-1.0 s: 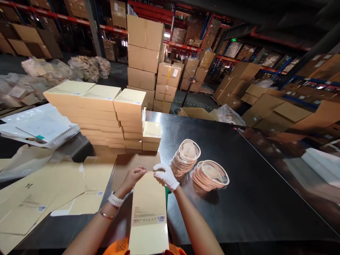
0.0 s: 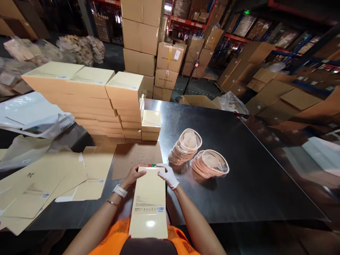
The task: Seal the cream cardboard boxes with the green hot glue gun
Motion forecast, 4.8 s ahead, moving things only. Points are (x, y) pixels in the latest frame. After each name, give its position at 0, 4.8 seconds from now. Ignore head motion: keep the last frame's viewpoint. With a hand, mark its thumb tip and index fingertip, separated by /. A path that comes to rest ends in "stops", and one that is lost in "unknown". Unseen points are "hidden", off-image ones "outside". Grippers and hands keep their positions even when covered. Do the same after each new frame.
cream cardboard box: (149, 201) (153, 187)
left hand: (148, 171)/(147, 168) (148, 189)/(146, 179)

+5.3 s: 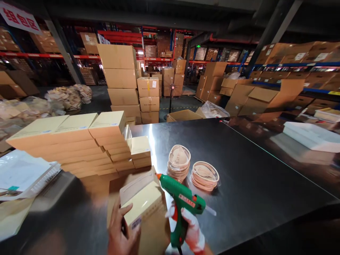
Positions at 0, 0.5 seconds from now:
green hot glue gun: (181, 198) (165, 194)
cream cardboard box: (146, 216) (150, 230)
right hand: (180, 204)/(173, 210) (165, 190)/(161, 190)

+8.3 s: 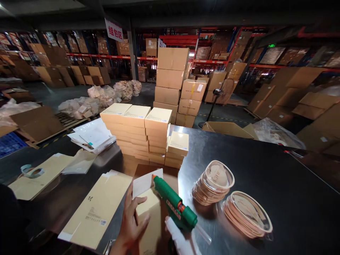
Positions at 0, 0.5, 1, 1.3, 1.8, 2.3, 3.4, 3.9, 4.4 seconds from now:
green hot glue gun: (173, 203) (187, 187) (180, 189) (176, 190) (176, 190) (176, 190) (176, 190) (176, 190) (185, 193)
cream cardboard box: (149, 216) (151, 219) (159, 227) (163, 243) (166, 232) (168, 248) hidden (102, 196) (96, 200)
left hand: (146, 211)/(145, 200) (138, 203)/(137, 195) (146, 201)/(149, 197) (150, 209)/(151, 207) (155, 179)/(157, 184) (165, 194)/(162, 199) unknown
right hand: (170, 217)/(171, 218) (181, 192)/(177, 196) (172, 198)/(170, 177) (172, 210)/(170, 208) (172, 187)/(170, 181) (176, 202)/(175, 195) (207, 194)/(218, 190) unknown

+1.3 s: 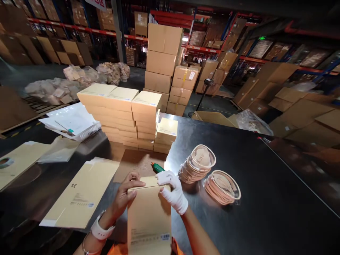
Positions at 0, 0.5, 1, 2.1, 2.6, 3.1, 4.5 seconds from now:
green hot glue gun: (158, 168) (158, 168) (158, 168) (158, 168) (158, 168) (172, 173) hidden
cream cardboard box: (149, 216) (153, 206) (155, 219) hidden (89, 181) (81, 185) (80, 193)
left hand: (138, 188)/(139, 187) (143, 161)/(145, 166) (153, 175)/(151, 180) unknown
right hand: (159, 188)/(158, 186) (159, 167)/(158, 162) (164, 182)/(163, 176) (192, 174)/(202, 170) unknown

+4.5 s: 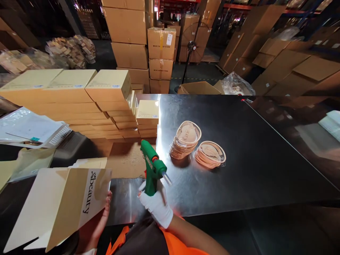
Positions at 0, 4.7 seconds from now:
cream cardboard box: (64, 203) (124, 209)
wrapped pink oval pad: (212, 152) (114, 216)
left hand: (84, 201)/(93, 186) (123, 215)/(114, 198)

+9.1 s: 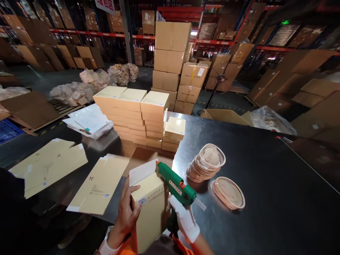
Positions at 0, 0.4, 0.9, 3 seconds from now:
green hot glue gun: (175, 186) (174, 174) stops
cream cardboard box: (150, 209) (141, 208) (155, 222) (176, 118)
left hand: (138, 199)/(138, 189) (124, 190)/(127, 184) (138, 195)/(140, 188) unknown
right hand: (168, 195)/(171, 210) (171, 179)/(173, 180) unknown

